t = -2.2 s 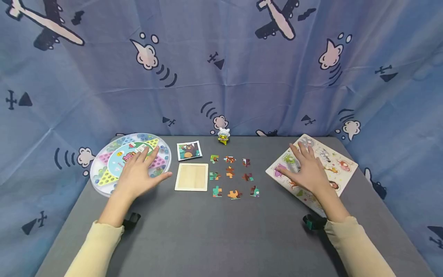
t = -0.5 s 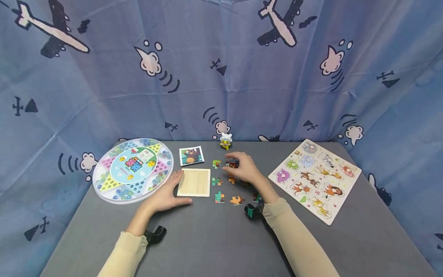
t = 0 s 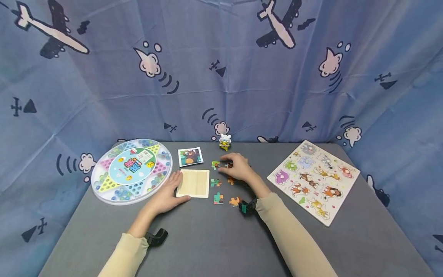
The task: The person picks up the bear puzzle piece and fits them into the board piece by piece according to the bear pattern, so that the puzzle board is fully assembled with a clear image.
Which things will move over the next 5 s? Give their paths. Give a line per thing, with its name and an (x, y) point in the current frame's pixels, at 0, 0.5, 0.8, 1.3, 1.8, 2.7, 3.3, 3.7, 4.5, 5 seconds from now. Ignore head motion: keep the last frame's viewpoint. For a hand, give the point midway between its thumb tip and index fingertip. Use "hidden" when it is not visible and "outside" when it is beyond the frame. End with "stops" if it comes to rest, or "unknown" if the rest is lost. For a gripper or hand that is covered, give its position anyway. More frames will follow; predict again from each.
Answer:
light green corner puzzle piece: (215, 165) (216, 164) (215, 165) (215, 164) (216, 164) (205, 162) (190, 168) (186, 173) stops
right hand: (227, 163) (225, 165) (224, 165) (223, 164) (224, 164) (214, 162) (198, 168) (195, 173) stops

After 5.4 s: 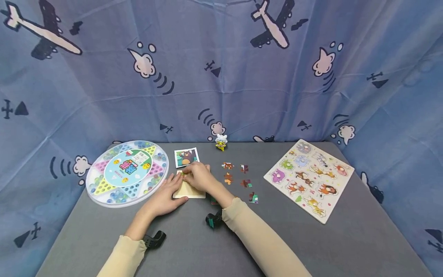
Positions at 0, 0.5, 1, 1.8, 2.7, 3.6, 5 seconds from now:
brown bear face puzzle piece: (228, 166) (228, 166) (228, 166) (227, 166) (227, 165) (225, 157) (192, 172)
right hand: (191, 174) (218, 162) (236, 161) (237, 165) (237, 164) (234, 158) (201, 171)

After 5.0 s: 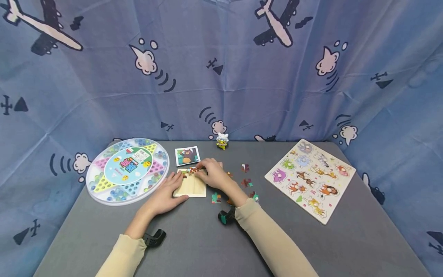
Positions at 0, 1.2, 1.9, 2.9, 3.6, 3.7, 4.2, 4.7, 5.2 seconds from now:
right hand: (202, 170) (201, 175) (200, 171) (227, 158) (254, 161) (255, 162) (254, 167) (253, 167) (252, 162)

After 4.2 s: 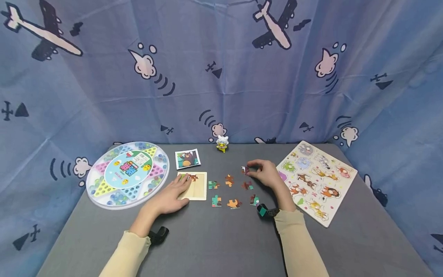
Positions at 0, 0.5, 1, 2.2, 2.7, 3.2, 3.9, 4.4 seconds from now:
dark purple corner puzzle piece: (246, 169) (246, 168) (245, 165) (205, 169) (199, 175) stops
right hand: (254, 169) (253, 169) (252, 164) (211, 169) (204, 175) (205, 177) stops

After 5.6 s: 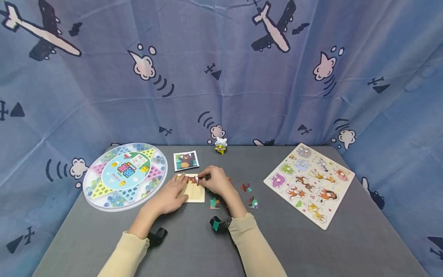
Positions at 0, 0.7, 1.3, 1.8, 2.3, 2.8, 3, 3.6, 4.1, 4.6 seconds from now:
teal and green edge puzzle piece: (211, 187) (211, 187) (211, 187) (211, 187) (211, 187) (211, 186) (210, 186) (213, 181) (205, 174) (185, 179)
right hand: (206, 178) (206, 179) (220, 170) (223, 181) (221, 187) (220, 186) (220, 186) (223, 181) (214, 174) (197, 178)

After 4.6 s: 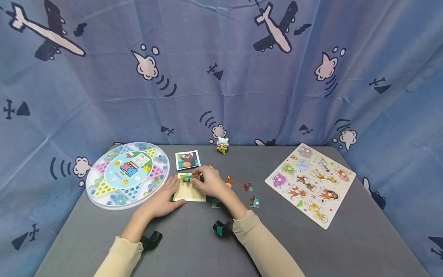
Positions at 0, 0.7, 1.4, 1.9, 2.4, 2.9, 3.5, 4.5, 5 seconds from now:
right hand: (199, 177) (192, 185) (192, 185) (192, 185) (191, 184) (191, 184) (192, 185) (227, 168) (243, 170)

